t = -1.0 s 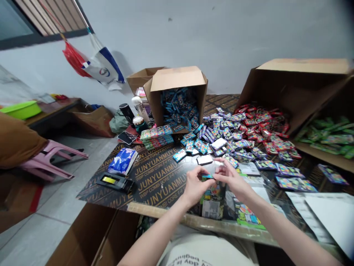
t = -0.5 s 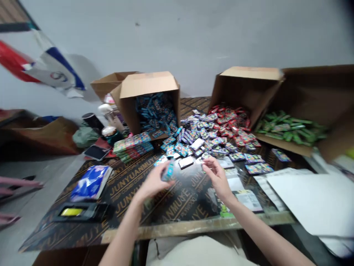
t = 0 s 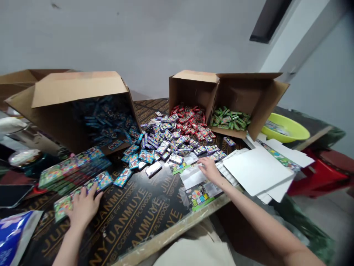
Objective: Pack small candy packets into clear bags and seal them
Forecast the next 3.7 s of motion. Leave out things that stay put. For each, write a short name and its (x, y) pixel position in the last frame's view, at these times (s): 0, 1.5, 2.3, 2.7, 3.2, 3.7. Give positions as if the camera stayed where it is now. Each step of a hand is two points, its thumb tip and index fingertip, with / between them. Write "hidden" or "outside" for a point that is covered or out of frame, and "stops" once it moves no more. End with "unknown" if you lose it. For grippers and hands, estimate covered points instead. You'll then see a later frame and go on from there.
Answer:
clear candy bag with printed card: (204, 194) (158, 182) (155, 218) (151, 218) (157, 198) (162, 207)
right hand: (198, 166)/(195, 165) (172, 175)/(175, 172) (166, 206)/(159, 188) (161, 188)/(160, 175) (161, 209)/(157, 202) (174, 171)/(165, 179)

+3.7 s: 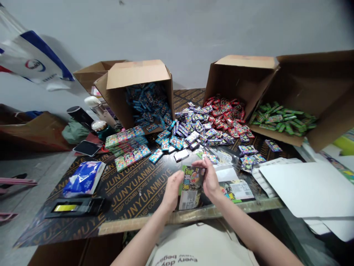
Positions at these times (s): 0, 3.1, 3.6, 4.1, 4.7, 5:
clear candy bag with printed card: (191, 188) hidden (175, 174) (174, 185) (172, 190) (172, 190)
blue candy packet: (156, 155) (156, 155) (156, 155) (156, 155) (158, 153) (163, 159)

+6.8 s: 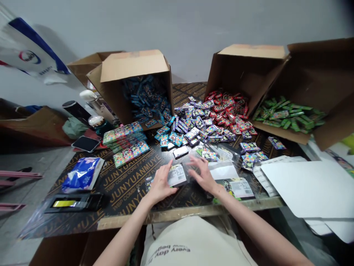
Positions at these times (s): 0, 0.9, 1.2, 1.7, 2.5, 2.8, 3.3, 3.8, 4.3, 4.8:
clear candy bag with printed card: (168, 178) (160, 186) (162, 187) (166, 181) (174, 173) (175, 171) (170, 176) (168, 178) (164, 182) (168, 179)
purple candy packet with white back: (181, 152) (178, 177) (181, 182) (187, 177) (194, 168) hidden hidden hidden hidden hidden
red candy packet: hidden hidden hidden hidden hidden hidden (239, 126) (239, 130) (193, 166) (195, 167)
left hand: (175, 187)/(173, 160) (176, 171)/(171, 159) (178, 174)/(173, 159) (171, 190)/(171, 163) (179, 183)/(177, 155) (179, 177)/(176, 153) (176, 183)/(176, 165) (175, 184)/(176, 167) (193, 165)/(193, 170) (179, 188)/(176, 164)
right hand: (189, 170)/(189, 155) (183, 187)/(184, 170) (185, 193)/(178, 170) (191, 189)/(184, 165) (197, 182)/(192, 154) (201, 164)/(201, 148) (237, 130)/(242, 124) (239, 134)/(239, 127) (196, 169)/(196, 152) (198, 177)/(195, 159)

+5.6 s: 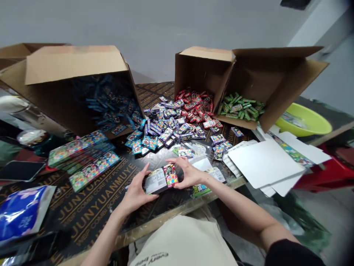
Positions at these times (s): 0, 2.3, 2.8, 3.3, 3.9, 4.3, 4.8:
clear candy bag with printed card: (149, 184) hidden (142, 187) (142, 187) (147, 183) (149, 184) (151, 181)
green candy packet: hidden (223, 125) (159, 163) (158, 174) (170, 164) (168, 175) (167, 174)
green candy packet: hidden (228, 130) (173, 139) (163, 133) stops
right hand: (176, 188)/(167, 162) (229, 129)/(228, 120) (174, 149)/(173, 133) (162, 187)/(157, 159) (173, 175)/(169, 156) (174, 185)/(166, 163) (176, 183)/(162, 161)

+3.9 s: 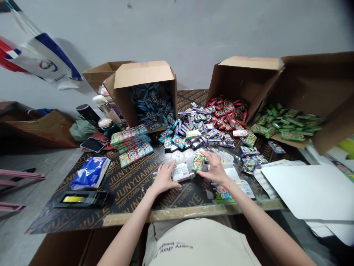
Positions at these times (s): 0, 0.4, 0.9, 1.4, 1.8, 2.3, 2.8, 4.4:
clear candy bag with printed card: (174, 174) (176, 176) (179, 173) (179, 168) (190, 184) (193, 185) stops
green candy packet: (198, 162) (195, 171) (196, 168) (191, 158) hidden hidden hidden hidden
left hand: (182, 184)/(177, 161) (178, 187)/(175, 160) (178, 185)/(174, 158) (184, 181)/(175, 155) (180, 166)/(184, 169) (188, 167)/(187, 165) (190, 167)/(189, 169) (190, 172)/(190, 167)
right hand: (199, 173)/(199, 154) (200, 181)/(195, 160) (203, 179)/(194, 156) (197, 168)/(196, 144) (194, 160)/(197, 153) (197, 163)/(196, 162) (197, 165)/(195, 167) (228, 153)/(228, 154)

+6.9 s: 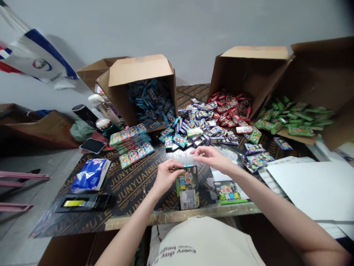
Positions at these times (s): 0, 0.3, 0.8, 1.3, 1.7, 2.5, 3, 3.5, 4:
clear candy bag with printed card: (189, 188) (183, 188) (185, 186) (138, 156) (133, 153) (135, 151) stops
clear candy bag with printed card: (233, 192) (233, 192) (233, 192) (233, 192) (233, 192) (199, 146) (187, 185) (187, 190) (186, 180)
left hand: (184, 170)/(184, 169) (182, 171)/(180, 169) (186, 181)/(188, 169) (155, 157)/(149, 144) (147, 156)/(146, 149) (181, 148)/(194, 143) (191, 181)/(198, 170) (189, 178)/(193, 174) (180, 168)/(176, 179)
right hand: (193, 158)/(197, 160) (183, 165)/(188, 166) (184, 164)/(186, 159) (223, 151)/(224, 148) (223, 150)/(229, 146) (212, 145)/(214, 144) (192, 167)/(196, 153) (191, 174)/(189, 155) (189, 171)/(186, 164)

